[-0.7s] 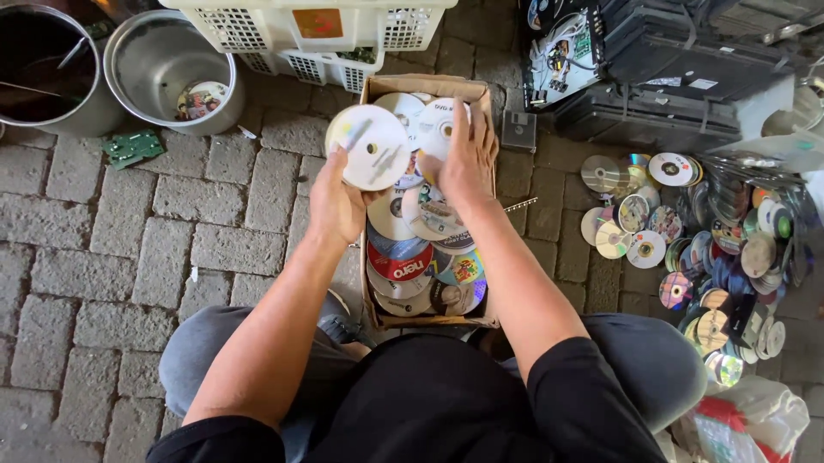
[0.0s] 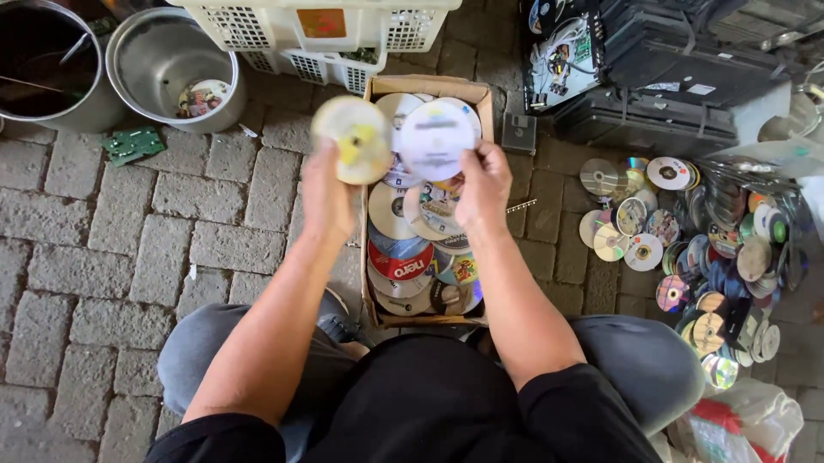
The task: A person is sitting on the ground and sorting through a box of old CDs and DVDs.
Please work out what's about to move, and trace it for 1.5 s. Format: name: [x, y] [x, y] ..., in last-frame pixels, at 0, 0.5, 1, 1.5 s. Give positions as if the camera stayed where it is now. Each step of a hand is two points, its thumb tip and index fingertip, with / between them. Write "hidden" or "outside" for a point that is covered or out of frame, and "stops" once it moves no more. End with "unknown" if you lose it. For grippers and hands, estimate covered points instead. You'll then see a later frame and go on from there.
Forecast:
white disc with dark text: [436, 139] [416, 129] [401, 120] [401, 120]
stack of discs with yellow and white label: [353, 139] [357, 137] [400, 156] [441, 137]
left hand: [331, 142]/[342, 137] [349, 148]/[341, 131] [389, 166]/[380, 149] [386, 175]/[378, 150]
right hand: [466, 152]/[467, 145] [432, 149]/[444, 129] [428, 164]/[435, 147] [464, 166]/[484, 147]

